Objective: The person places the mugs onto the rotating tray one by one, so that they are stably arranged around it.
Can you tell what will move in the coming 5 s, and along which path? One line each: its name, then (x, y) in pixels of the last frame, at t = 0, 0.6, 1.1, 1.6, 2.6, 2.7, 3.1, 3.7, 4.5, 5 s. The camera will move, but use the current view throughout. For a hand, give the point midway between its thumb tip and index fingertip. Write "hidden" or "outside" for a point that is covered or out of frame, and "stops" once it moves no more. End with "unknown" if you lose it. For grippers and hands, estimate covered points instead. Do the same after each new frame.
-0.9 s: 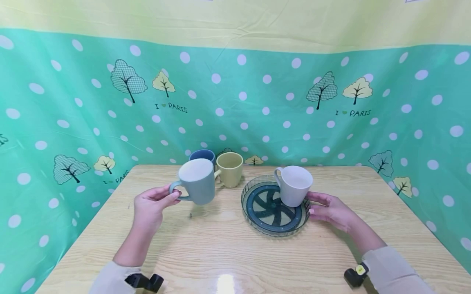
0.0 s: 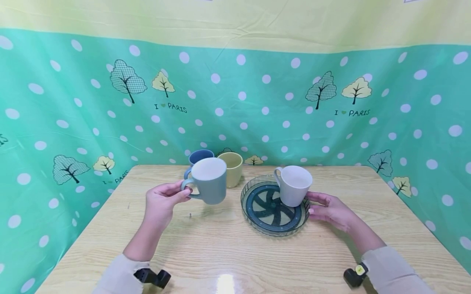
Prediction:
grey-green mug with white inside: (209, 180) (217, 180) (224, 179) (231, 177) (243, 176) (245, 176) (250, 178) (255, 178) (263, 178) (264, 179)
left hand: (183, 186) (190, 185) (197, 184) (206, 181) (219, 180) (221, 180) (227, 181) (234, 179) (243, 180) (244, 182)

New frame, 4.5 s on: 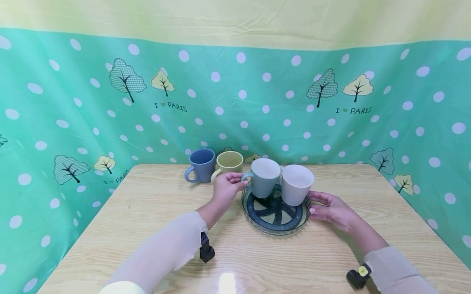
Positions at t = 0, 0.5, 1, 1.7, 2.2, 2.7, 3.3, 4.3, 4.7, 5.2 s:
left hand: (244, 180) (244, 181) (244, 180) (245, 177) (244, 177) (241, 183) (237, 188) (223, 189) (217, 190) (207, 191)

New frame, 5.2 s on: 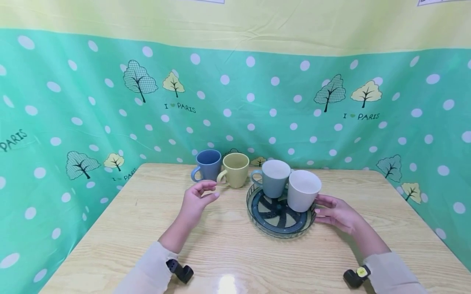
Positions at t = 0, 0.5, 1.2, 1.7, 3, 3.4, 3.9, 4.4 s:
left hand: (213, 190) (205, 188) (193, 182) (188, 179) (190, 175) stops

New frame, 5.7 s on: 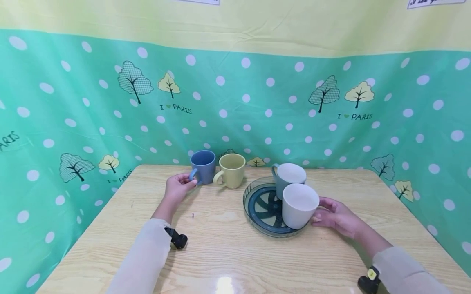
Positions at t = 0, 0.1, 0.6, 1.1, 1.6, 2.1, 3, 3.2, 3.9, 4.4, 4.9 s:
dark blue mug: (203, 167) (203, 168) (202, 169) (199, 174) (196, 177) (195, 178) (196, 180) (196, 180) (198, 178) (202, 177) (207, 177)
left hand: (191, 180) (191, 180) (189, 182) (186, 188) (182, 191) (181, 194) (179, 197) (179, 196) (180, 195) (183, 194) (187, 194)

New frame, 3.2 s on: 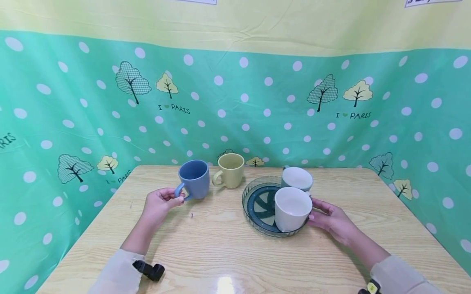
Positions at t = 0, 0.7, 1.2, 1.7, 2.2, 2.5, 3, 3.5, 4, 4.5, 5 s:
dark blue mug: (194, 180) (196, 178) (201, 177) (205, 177) (211, 177) (215, 176) (223, 175) (229, 175) (236, 175) (243, 173) (251, 171)
left hand: (178, 197) (178, 195) (182, 194) (186, 194) (191, 192) (195, 192) (202, 191) (209, 190) (215, 187) (222, 184) (230, 181)

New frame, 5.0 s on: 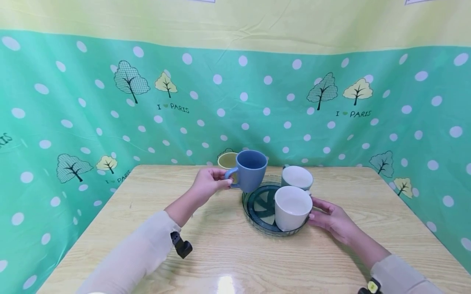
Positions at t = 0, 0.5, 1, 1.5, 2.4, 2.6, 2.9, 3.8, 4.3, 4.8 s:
dark blue mug: (250, 171) (258, 174) (265, 179) stops
left hand: (229, 181) (237, 183) (243, 186) (244, 188) (245, 182) (245, 181) (246, 178) (239, 183) (230, 184) (226, 187)

